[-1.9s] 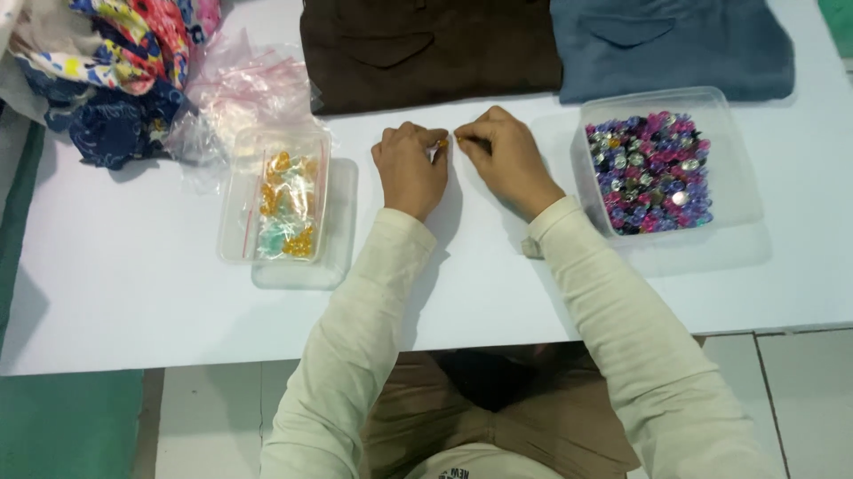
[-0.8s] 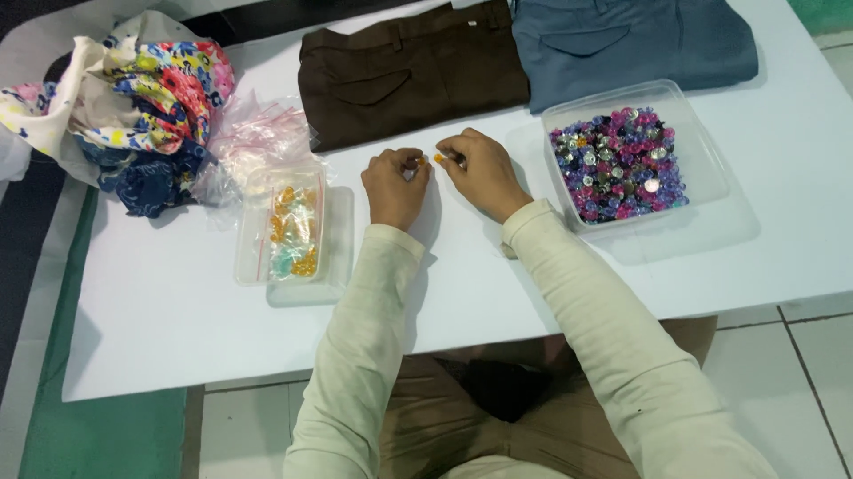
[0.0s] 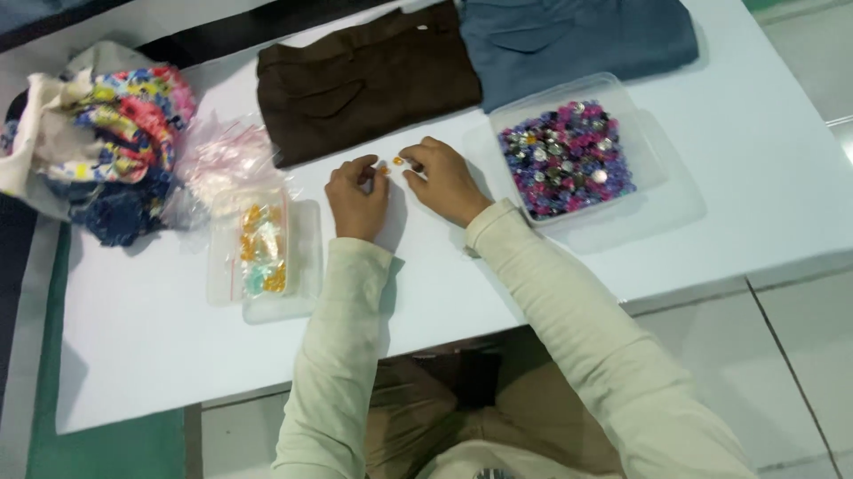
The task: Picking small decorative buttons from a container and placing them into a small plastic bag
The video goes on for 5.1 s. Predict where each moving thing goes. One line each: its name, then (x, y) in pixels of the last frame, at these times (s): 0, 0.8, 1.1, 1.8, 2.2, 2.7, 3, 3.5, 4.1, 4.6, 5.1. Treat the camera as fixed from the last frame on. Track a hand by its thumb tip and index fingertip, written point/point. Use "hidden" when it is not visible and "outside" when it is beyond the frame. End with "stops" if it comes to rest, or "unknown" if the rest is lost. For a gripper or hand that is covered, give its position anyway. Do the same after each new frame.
left hand: (381, 173)/(377, 160) (378, 172)/(374, 159) (376, 171)/(371, 157) (509, 157)/(516, 141) (535, 152)/(536, 137) (586, 170)/(586, 162) (596, 194)/(601, 183) (528, 174)/(533, 163) (588, 203)/(588, 189) (558, 177)/(568, 166) (595, 169)/(605, 156)
right hand: (406, 173)/(400, 156) (541, 146)/(537, 127) (528, 148)/(529, 140) (540, 149)/(534, 148) (553, 125)/(549, 114) (627, 118)/(607, 116) (638, 135)/(615, 132) (617, 142)/(589, 127) (657, 119)/(629, 118) (639, 130)/(612, 123) (648, 105)/(624, 83)

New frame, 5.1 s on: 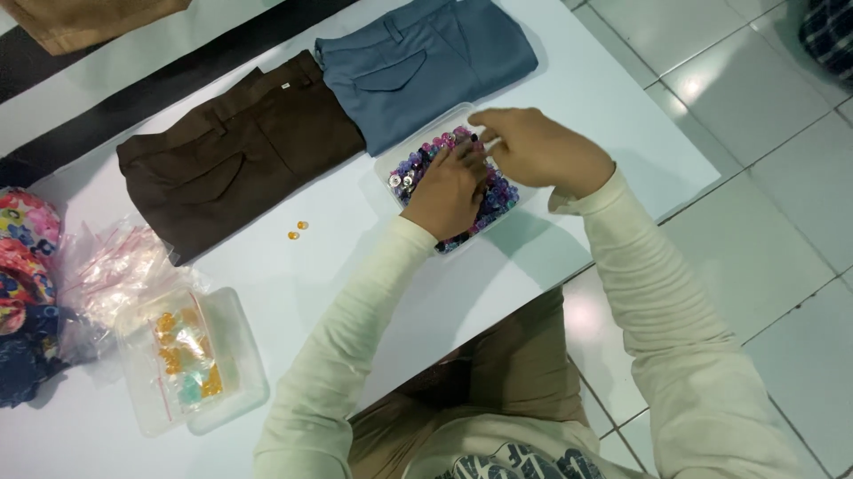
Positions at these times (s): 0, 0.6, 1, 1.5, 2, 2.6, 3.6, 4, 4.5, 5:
left hand: (480, 193)/(485, 178) (400, 208)/(400, 202) (413, 206)/(414, 202) (445, 237)/(447, 216) (435, 196)/(434, 190) (290, 259)/(282, 255) (291, 251)/(285, 245) (278, 261)/(271, 253) (323, 272)/(316, 290) (334, 272)/(294, 248)
right hand: (499, 143)/(477, 122) (434, 211)/(409, 194) (474, 214)/(459, 208) (462, 189)/(452, 178) (453, 182)/(449, 177) (299, 275)/(286, 273) (296, 245)/(288, 238) (308, 252)/(298, 239) (334, 277)/(358, 288) (359, 322)/(351, 290)

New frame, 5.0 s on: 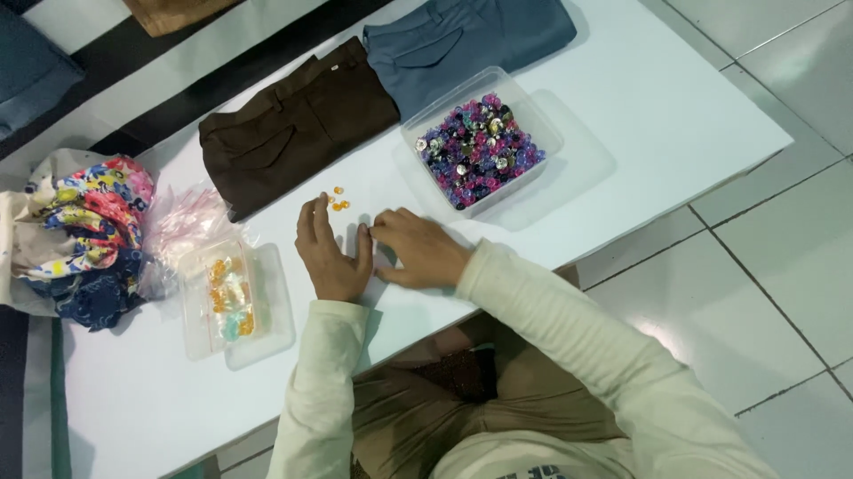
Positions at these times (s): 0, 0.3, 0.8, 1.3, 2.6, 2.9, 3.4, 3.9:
left hand: (359, 224)/(323, 195) (359, 228)/(337, 200) (436, 183)/(455, 175) (438, 155)/(459, 146) (416, 158)/(431, 139) (459, 149)/(490, 109) (479, 164)/(495, 167) (501, 157)/(501, 151)
right hand: (378, 271)/(374, 243) (417, 261)/(395, 237) (479, 145)/(458, 109) (494, 134)/(460, 111) (516, 161)/(481, 167) (534, 130)/(485, 120) (556, 118)/(519, 101) (542, 113)/(523, 97)

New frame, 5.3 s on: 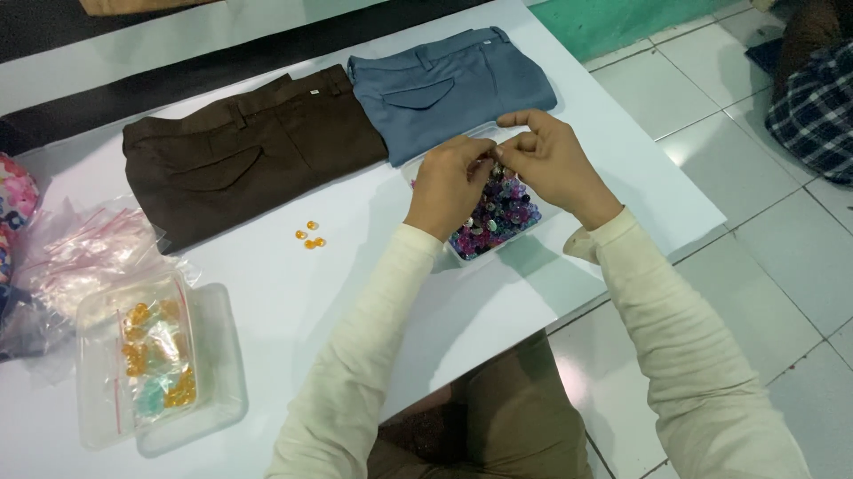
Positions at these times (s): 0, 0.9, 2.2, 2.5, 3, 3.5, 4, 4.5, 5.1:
small orange button: hidden (456, 177) (458, 188) (460, 190) hidden hidden hidden hidden (313, 253)
small orange button: hidden hidden hidden hidden hidden hidden hidden (524, 179) (402, 223)
left hand: (488, 162)/(496, 153) (447, 182)/(452, 180) (453, 187)/(455, 189) (455, 189)/(458, 188) (457, 195)/(463, 192) (464, 187)/(475, 179) (478, 178)/(488, 171) (413, 264)/(420, 256) (307, 260)/(307, 254)
right hand: (504, 152)/(500, 124) (497, 199)/(474, 195) (531, 167)/(511, 172) (505, 183)/(498, 185) (501, 174)/(494, 168) (503, 185)/(487, 177) (514, 181)/(496, 157) (521, 189)/(520, 175) (322, 250)/(314, 247)

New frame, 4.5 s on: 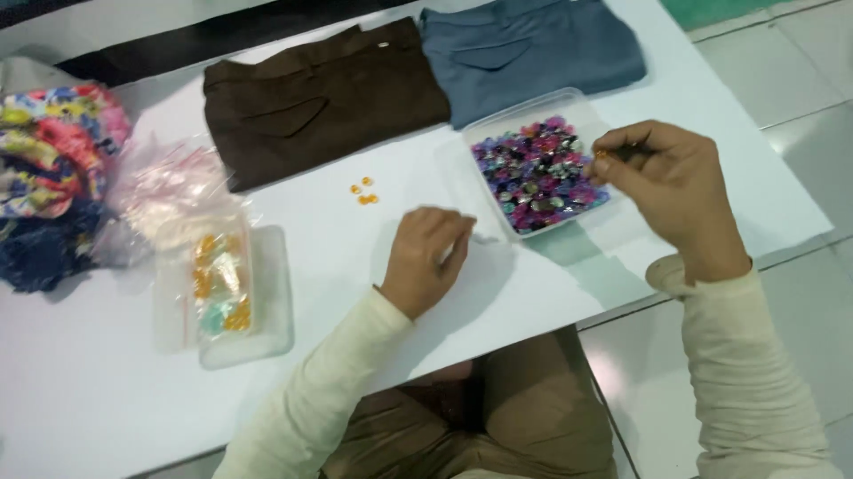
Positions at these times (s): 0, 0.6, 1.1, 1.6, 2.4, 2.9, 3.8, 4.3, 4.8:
small orange button: (600, 153) (458, 188) (374, 209) stops
left hand: (465, 231)/(473, 224) (359, 215)/(359, 209) (358, 220)/(357, 210) (356, 228)/(349, 230) (437, 235)/(431, 189) (554, 169)/(548, 133) (514, 163)/(511, 157) (500, 173)/(522, 171) (482, 160)/(486, 144)
right hand: (596, 163)/(598, 147) (375, 206)/(367, 202) (376, 212)/(370, 204) (387, 213)/(383, 211) (471, 340)/(474, 284) (550, 326)/(552, 279) (555, 325)/(557, 279) (562, 305)/(554, 276) (516, 132)/(524, 134)

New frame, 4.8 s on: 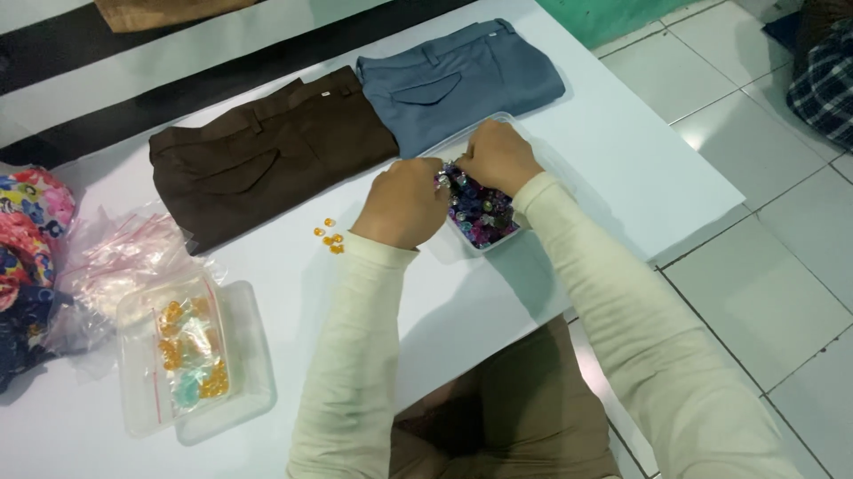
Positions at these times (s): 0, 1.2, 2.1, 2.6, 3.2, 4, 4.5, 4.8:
small orange button: hidden hidden hidden hidden hidden (477, 165) (417, 223) (332, 268)
small orange button: hidden hidden hidden hidden hidden hidden (441, 229) (344, 263)
left hand: (438, 192)/(439, 177) (470, 198)/(461, 199) (449, 192)/(455, 198) (460, 188)/(461, 183) (478, 165)/(479, 158) (481, 169)/(483, 159) (422, 228)/(420, 220) (335, 276)/(328, 269)
right hand: (465, 162)/(472, 163) (513, 155)/(496, 155) (511, 164)/(504, 170) (501, 171)/(500, 166) (503, 153)/(497, 144) (504, 134)/(510, 155) (447, 222)/(435, 207) (351, 267)/(341, 259)

